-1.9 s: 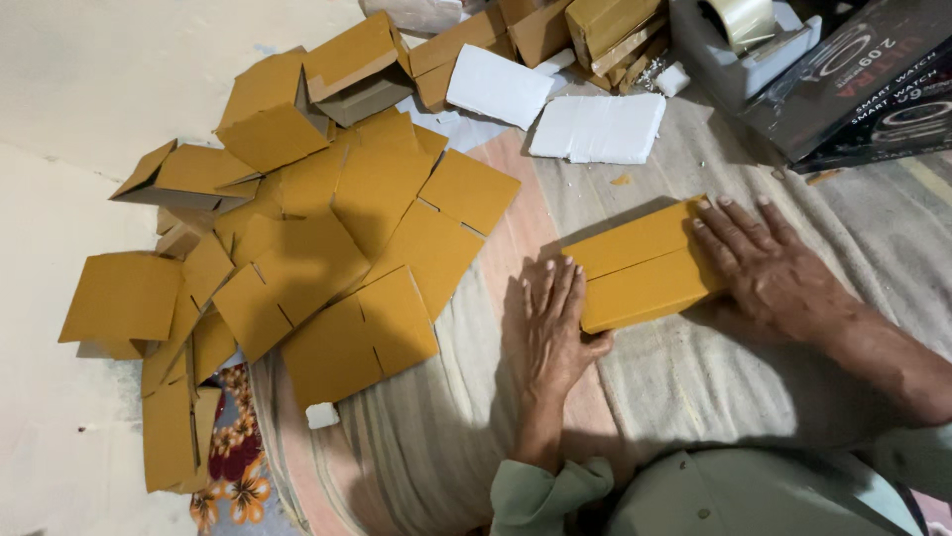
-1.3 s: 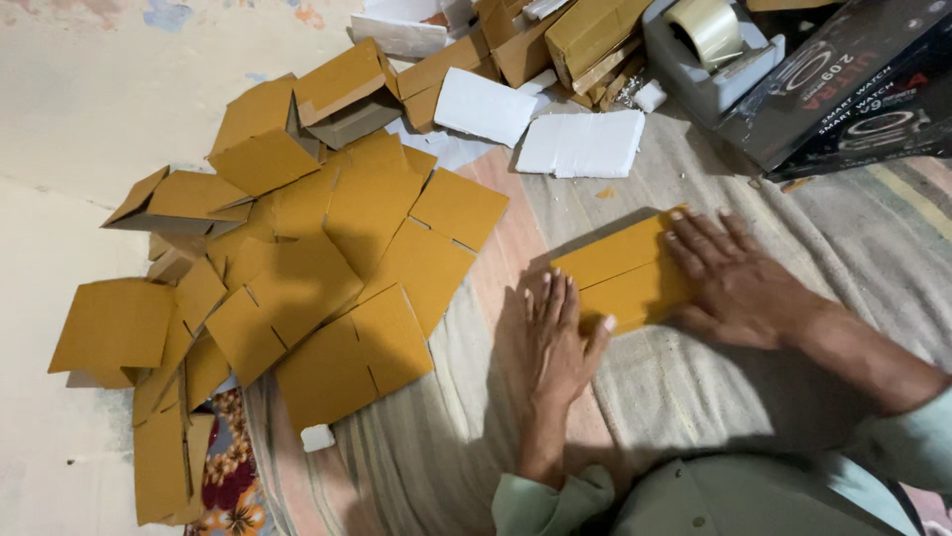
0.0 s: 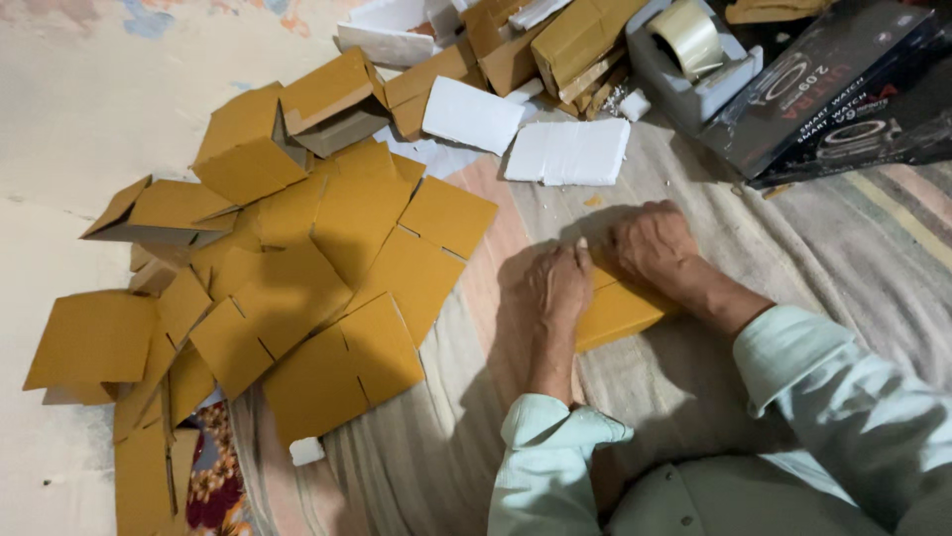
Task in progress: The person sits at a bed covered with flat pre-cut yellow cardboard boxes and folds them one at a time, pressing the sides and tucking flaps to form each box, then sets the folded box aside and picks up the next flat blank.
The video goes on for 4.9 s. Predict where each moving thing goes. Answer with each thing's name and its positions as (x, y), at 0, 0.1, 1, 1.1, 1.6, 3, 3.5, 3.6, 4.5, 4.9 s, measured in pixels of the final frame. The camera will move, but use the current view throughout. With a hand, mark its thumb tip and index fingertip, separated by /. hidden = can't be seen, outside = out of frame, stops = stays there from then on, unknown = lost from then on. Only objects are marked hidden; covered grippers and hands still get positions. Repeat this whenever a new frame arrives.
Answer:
yellow cardboard box: (617, 290) (616, 290) (628, 277) (621, 277) (620, 274) (619, 280) (621, 273) (624, 273) (467, 355) hidden
left hand: (582, 241)/(575, 255) (573, 241)/(565, 258) (614, 349)/(585, 273) (609, 345)/(574, 279) (620, 334)/(597, 266) (568, 263)/(542, 245) (575, 287)/(543, 278) (573, 292)/(538, 279) (514, 290)/(533, 278) (413, 263)/(454, 246)
right hand: (592, 234)/(610, 233) (610, 228)/(627, 224) (613, 353)/(593, 273) (627, 343)/(598, 264) (634, 332)/(605, 250) (638, 228)/(646, 189) (665, 272)/(684, 216) (676, 256)/(698, 204) (532, 332)/(533, 292) (571, 407)/(551, 390)

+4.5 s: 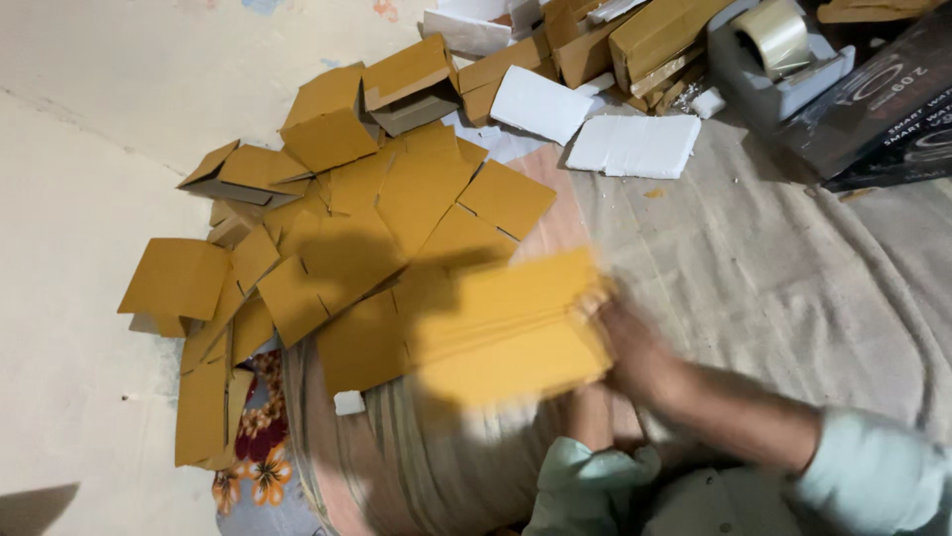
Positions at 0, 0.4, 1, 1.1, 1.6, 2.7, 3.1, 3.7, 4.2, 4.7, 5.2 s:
yellow cardboard box: (476, 238) (474, 239) (716, 280) (731, 274) (701, 231) (657, 262) (671, 280) (668, 281) (683, 274) (697, 269) (693, 271)
left hand: (561, 276)/(581, 269) (467, 240)/(507, 228) (663, 343)/(683, 374) (639, 346)/(652, 359) (564, 277)/(560, 262) (559, 248)/(564, 212) (595, 245)/(585, 222) (560, 277)/(587, 239) (589, 266)/(582, 233) (598, 274)/(589, 236) (620, 256)/(609, 235)
right hand: (577, 311)/(582, 275) (607, 391)/(589, 373) (848, 254)/(884, 216) (869, 246)/(907, 211) (824, 204)/(828, 195) (728, 213)/(731, 174) (729, 207)/(716, 189) (739, 230)/(716, 204) (734, 223)/(720, 169) (607, 284)/(610, 231) (628, 252)/(635, 212)

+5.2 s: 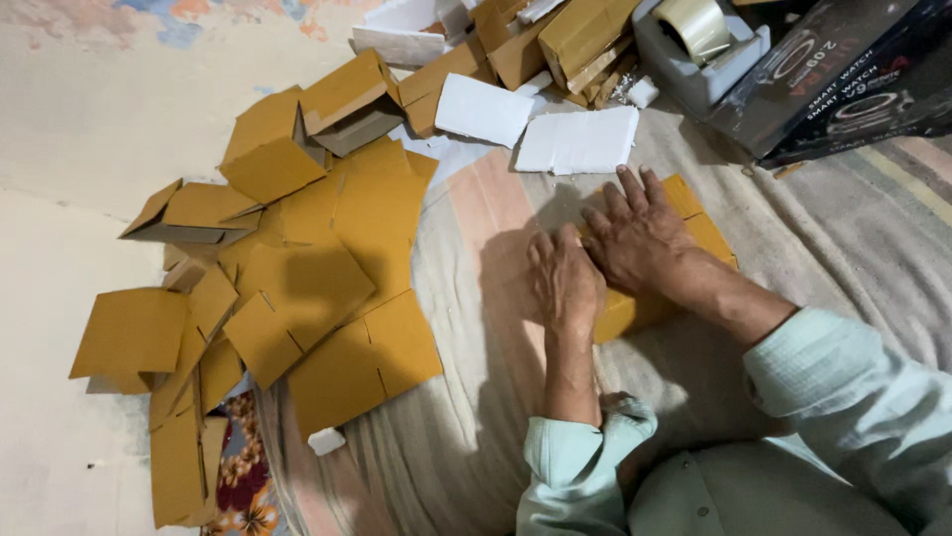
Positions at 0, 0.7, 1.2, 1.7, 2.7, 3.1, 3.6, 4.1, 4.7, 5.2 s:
left hand: (580, 252)/(567, 232) (572, 236)/(564, 238) (605, 230)/(597, 230) (597, 234)/(588, 238) (574, 255)/(569, 244) (578, 250)/(573, 241) (577, 247)/(575, 238) (574, 249)/(572, 232) (644, 326)/(600, 246) (640, 320)/(605, 247)
right hand: (586, 248)/(589, 207) (629, 214)/(646, 200) (637, 211)/(653, 194) (638, 217)/(658, 205) (608, 247)/(601, 218) (655, 209)/(670, 192) (644, 226)/(651, 197) (623, 311)/(595, 247) (658, 286)/(634, 221) (667, 285)/(631, 228)

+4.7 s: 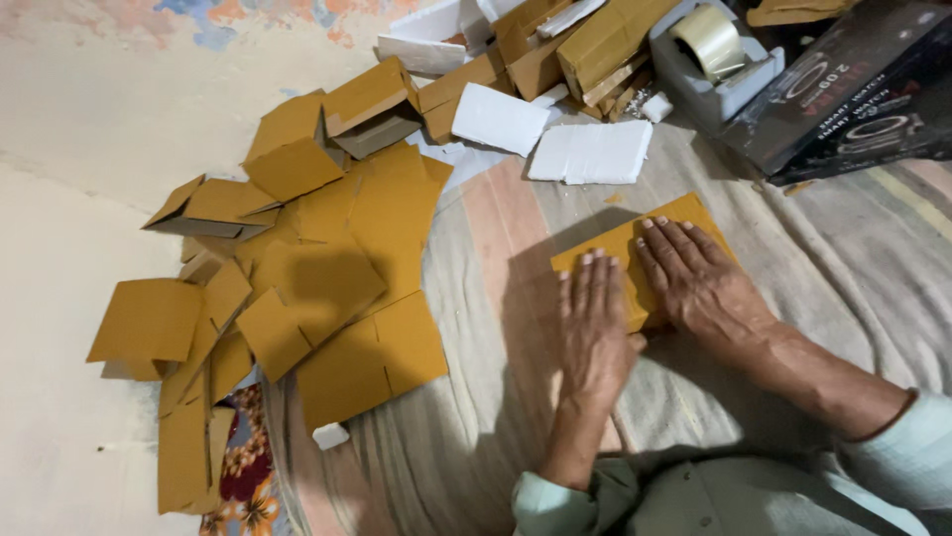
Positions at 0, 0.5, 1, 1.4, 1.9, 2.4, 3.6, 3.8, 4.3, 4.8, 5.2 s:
yellow cardboard box: (646, 268) (646, 268) (649, 267) (645, 270) (646, 278) (647, 280) (637, 292) (637, 289) (641, 295) (652, 296) (637, 297)
left hand: (650, 338)/(609, 256) (645, 332)/(614, 257) (636, 319)/(614, 257) (612, 277)/(589, 255) (595, 238)/(586, 242) (603, 232)/(591, 247) (599, 311)/(568, 283) (597, 305)/(534, 267) (599, 315)/(578, 279) (565, 328)/(554, 273) (588, 299)/(570, 272)
right hand: (665, 299)/(643, 233) (673, 298)/(640, 239) (668, 306)/(636, 251) (659, 267)/(655, 232) (625, 244)/(624, 213) (613, 240)/(634, 227) (690, 298)/(692, 262) (688, 280)/(696, 205) (661, 284)/(673, 234) (569, 326)/(569, 276) (665, 258)/(678, 213)

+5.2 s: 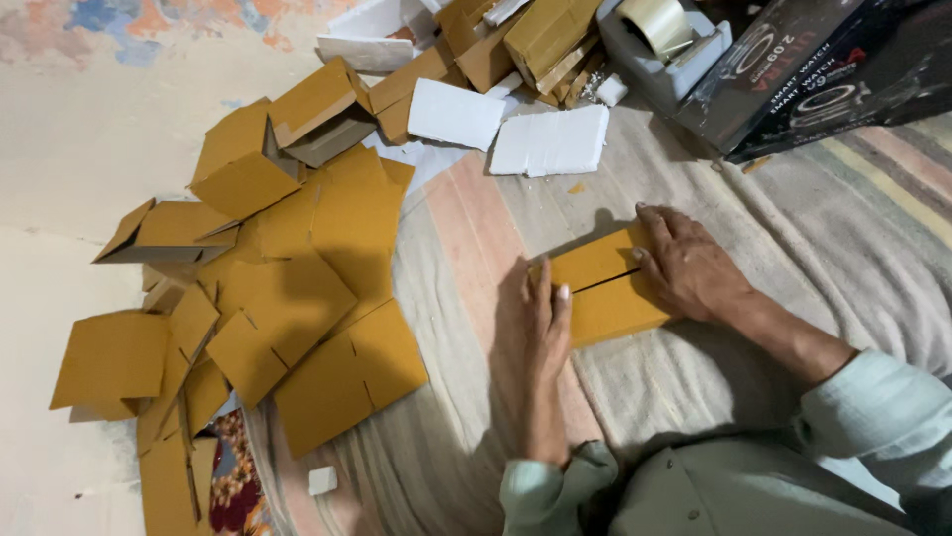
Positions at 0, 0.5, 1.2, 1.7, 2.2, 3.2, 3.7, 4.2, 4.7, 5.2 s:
yellow cardboard box: (610, 284) (629, 269) (612, 275) (621, 275) stops
left hand: (562, 292)/(542, 265) (579, 242)/(560, 233) (568, 238)/(564, 241) (576, 232)/(571, 245) (586, 227)/(581, 233) (583, 232)/(579, 236) (590, 238)/(588, 238) (586, 228)/(581, 242) (578, 223)/(573, 239) (578, 221)/(574, 236)
right hand: (633, 243)/(643, 196) (587, 242)/(597, 205) (602, 236)/(609, 222) (605, 223)/(616, 219) (594, 235)/(605, 229) (586, 239)/(606, 230) (601, 233)/(611, 227) (589, 233)/(610, 231) (586, 236)/(597, 229) (597, 230)/(610, 223)

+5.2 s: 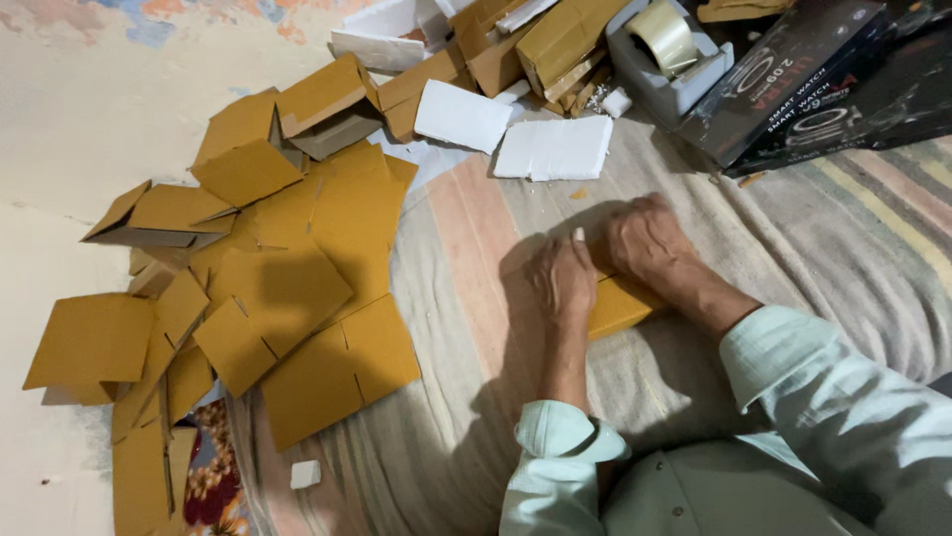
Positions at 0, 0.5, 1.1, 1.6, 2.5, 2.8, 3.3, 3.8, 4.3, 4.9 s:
left hand: (577, 227)/(572, 242) (582, 226)/(577, 243) (587, 223)/(571, 246) (631, 343)/(589, 260) (589, 342)/(549, 282) (610, 337)/(577, 269) (614, 337)/(581, 266) (585, 249)/(575, 234) (572, 278)/(544, 271) (525, 263)/(525, 252)
right hand: (596, 236)/(608, 230) (589, 245)/(599, 234) (584, 244)/(596, 235) (607, 341)/(594, 251) (652, 319)/(634, 237) (623, 341)/(597, 246) (630, 334)/(604, 244) (579, 261)/(581, 234) (642, 244)/(658, 203) (537, 289)/(533, 242)

